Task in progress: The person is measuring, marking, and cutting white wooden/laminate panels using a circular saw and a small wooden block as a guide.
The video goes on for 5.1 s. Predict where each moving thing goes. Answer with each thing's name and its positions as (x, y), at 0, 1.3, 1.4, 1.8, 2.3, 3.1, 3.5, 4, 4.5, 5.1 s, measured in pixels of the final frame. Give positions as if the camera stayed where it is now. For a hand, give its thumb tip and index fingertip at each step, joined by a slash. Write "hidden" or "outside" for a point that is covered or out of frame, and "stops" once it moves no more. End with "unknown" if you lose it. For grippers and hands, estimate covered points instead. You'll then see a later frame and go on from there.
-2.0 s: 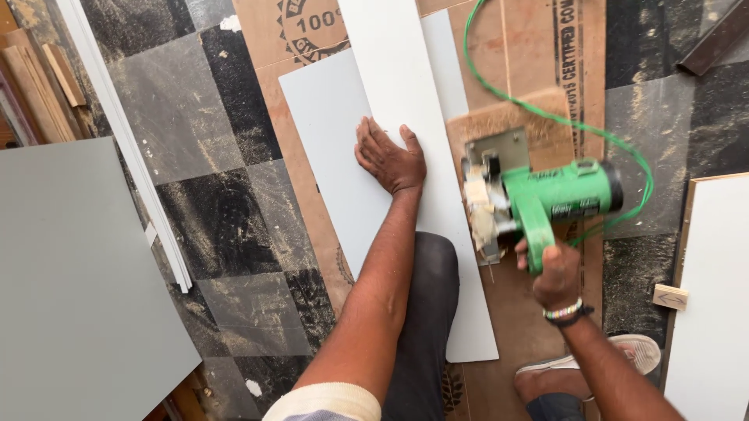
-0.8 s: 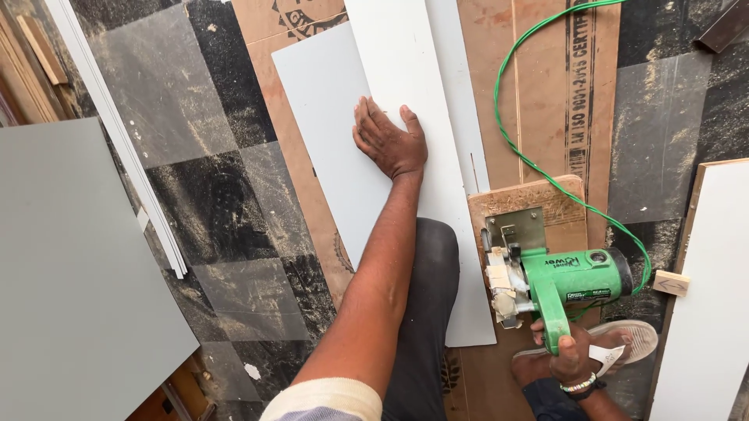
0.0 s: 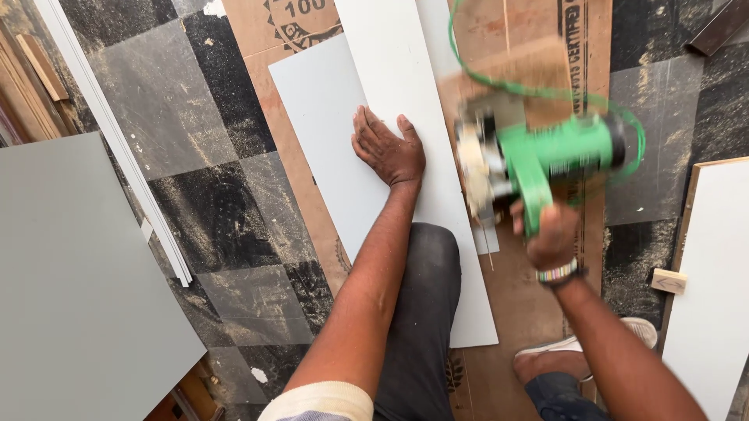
green circular saw with wooden base: (527, 150) outside outside outside stops
small wooden block with arrow mark: (668, 281) (668, 281) (668, 281) (668, 281) (668, 281) (521, 260) (522, 279) (513, 289) (509, 290) (506, 282)
long white guide plank: (415, 140) (415, 140) (415, 140) (415, 140) (415, 140) (415, 140) (433, 171) (433, 183) (430, 180) (423, 176)
left hand: (401, 120)/(362, 109) (404, 110)/(367, 96) (403, 108)/(366, 95) (401, 110)/(361, 96) (390, 89)/(347, 81) (396, 91)/(353, 83) (453, 94)/(373, 75) (452, 95)/(379, 77) stops
right hand: (553, 207)/(515, 209) outside unknown

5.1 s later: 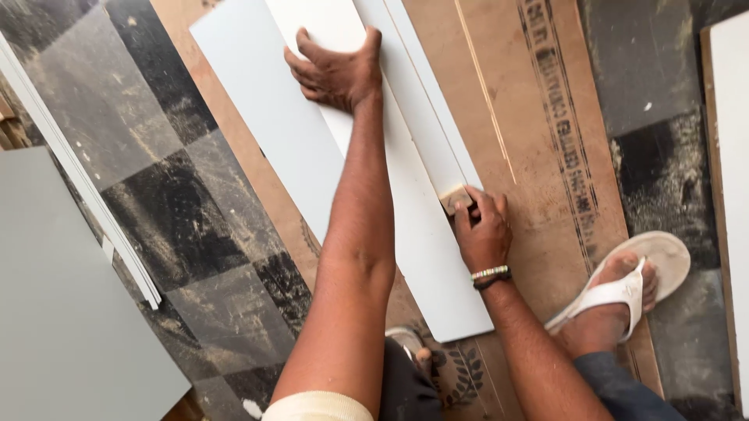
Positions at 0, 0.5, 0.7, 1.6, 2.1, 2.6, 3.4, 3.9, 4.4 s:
small wooden block with arrow mark: (455, 199) (457, 192) (460, 190) (456, 181) (453, 185) (458, 182) (377, 40) outside outside
long white guide plank: (365, 123) (366, 110) (369, 113) (358, 105) (354, 110) (345, 94) outside outside outside
thin pale grey laminate strip: (434, 91) (438, 84) (431, 73) stops
left hand: (371, 31)/(294, 28) (366, 26)/(290, 23) (364, 22)/(291, 22) (367, 83)/(293, 77) (376, 178)/(352, 169) (374, 177)/(355, 174) (313, 89)/(283, 84) outside outside
right hand: (460, 203)/(469, 184) (459, 199)/(468, 178) (463, 195)/(473, 174) (458, 193)/(470, 174) (456, 191)/(466, 175) (460, 189)/(471, 177) (381, 49)/(399, 42) outside outside

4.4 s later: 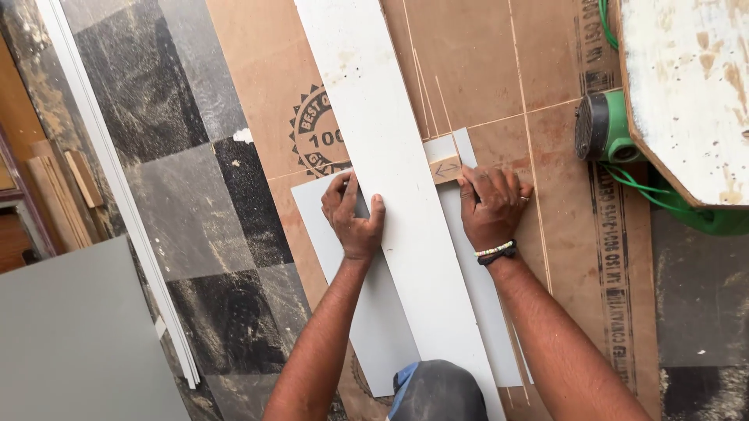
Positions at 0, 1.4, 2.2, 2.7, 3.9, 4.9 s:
green circular saw with wooden base: (676, 123) (676, 123) (676, 123) (676, 123) outside outside
small wooden block with arrow mark: (446, 170) (677, 343) (717, 416) stops
long white guide plank: (392, 181) (388, 249) stops
thin pale grey laminate strip: (499, 275) (499, 275) (490, 233) (506, 48) stops
left hand: (378, 199)/(357, 173) (369, 209)/(346, 196) stops
right hand: (460, 176)/(464, 170) (653, 330)/(695, 327) (511, 351)/(522, 355) (693, 217)/(650, 201) outside outside

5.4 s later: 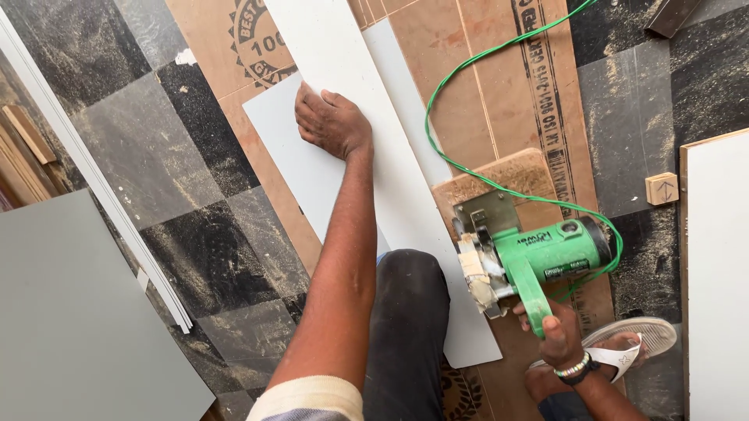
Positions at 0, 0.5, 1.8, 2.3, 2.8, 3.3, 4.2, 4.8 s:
green circular saw with wooden base: (524, 246) (505, 190) outside outside outside outside stops
thin laminate strip with dark underside: hidden hidden (434, 134) (434, 134) (434, 134) (434, 134) (434, 134) outside
left hand: (326, 94)/(303, 85) (326, 91)/(301, 82) (336, 85)/(307, 74) (331, 81)/(304, 71) (324, 77)/(297, 67) (322, 75)/(296, 65) (362, 145)/(324, 140) (364, 139)/(326, 132)
right hand: (552, 316)/(519, 308) (532, 259)/(501, 256) outside outside outside (662, 139)/(688, 137) (464, 230)/(482, 218) (451, 121)/(460, 112)

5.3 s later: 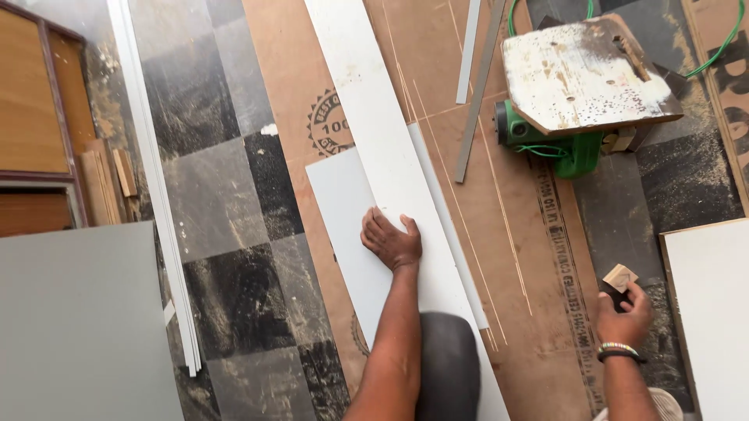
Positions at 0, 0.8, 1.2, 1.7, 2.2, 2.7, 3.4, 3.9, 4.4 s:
small wooden block with arrow mark: (619, 278) (619, 278) (619, 278) (519, 329) (498, 358) (495, 350) (493, 340) (451, 199) (435, 151)
long white guide plank: (392, 170) (392, 170) (392, 170) (392, 170) (419, 250) (419, 249) (414, 242) (408, 206) (399, 177)
left hand: (403, 217)/(374, 207) (408, 220)/(377, 211) (406, 217)/(378, 209) (448, 217)/(386, 202) (445, 233)/(394, 213) (445, 231)/(396, 213) (421, 222)/(396, 221) (419, 221)/(397, 215) (376, 185)/(362, 170)
right hand: (601, 293)/(627, 283) (548, 308)/(574, 293) (536, 304)/(553, 288) (499, 330)/(527, 314) (493, 351)/(502, 336) (489, 345)/(497, 332) (492, 345)/(501, 332) (455, 213)/(465, 204) (443, 168)/(460, 162)

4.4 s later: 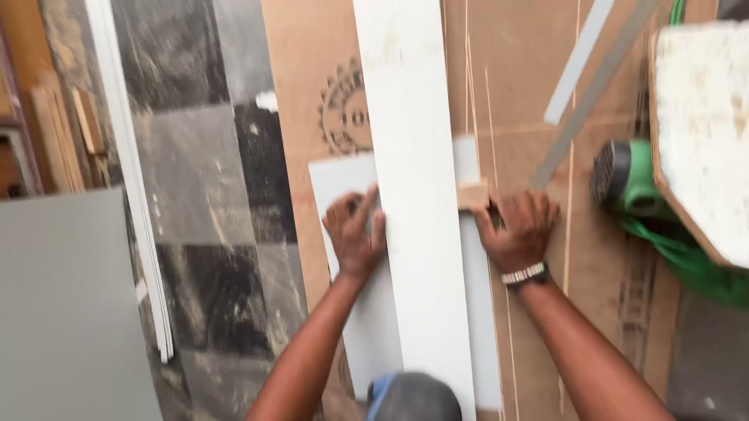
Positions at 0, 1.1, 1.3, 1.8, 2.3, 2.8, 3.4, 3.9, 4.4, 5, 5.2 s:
green circular saw with wooden base: (691, 164) (691, 164) (691, 164) (691, 164) (691, 164) (691, 164) (691, 164) (691, 164) (691, 164) (691, 164) (727, 142)
small wooden block with arrow mark: (472, 195) (466, 186) (466, 185) (465, 185) (474, 192) (469, 193) (523, 374) (502, 406) (514, 412) hidden hidden
long white guide plank: (415, 193) (404, 185) (409, 184) (411, 186) (414, 184) (428, 240) stops
left hand: (383, 202)/(368, 176) (379, 206)/(370, 181) (381, 206)/(371, 181) (385, 207)/(372, 181) (394, 208)/(380, 183) (391, 206)/(370, 185) (399, 209)/(379, 188) (393, 205)/(374, 185) (393, 209)/(372, 188) (386, 193)/(366, 172) (385, 192)/(366, 172)
right hand: (476, 196)/(499, 194) (490, 201)/(484, 177) (491, 203)/(485, 178) (493, 203)/(484, 179) (482, 201)/(488, 184) (465, 196)/(486, 186) (514, 372)/(521, 351) (493, 402)/(505, 396) (508, 406)/(528, 405) (727, 244)/(685, 224) outside/(718, 217)

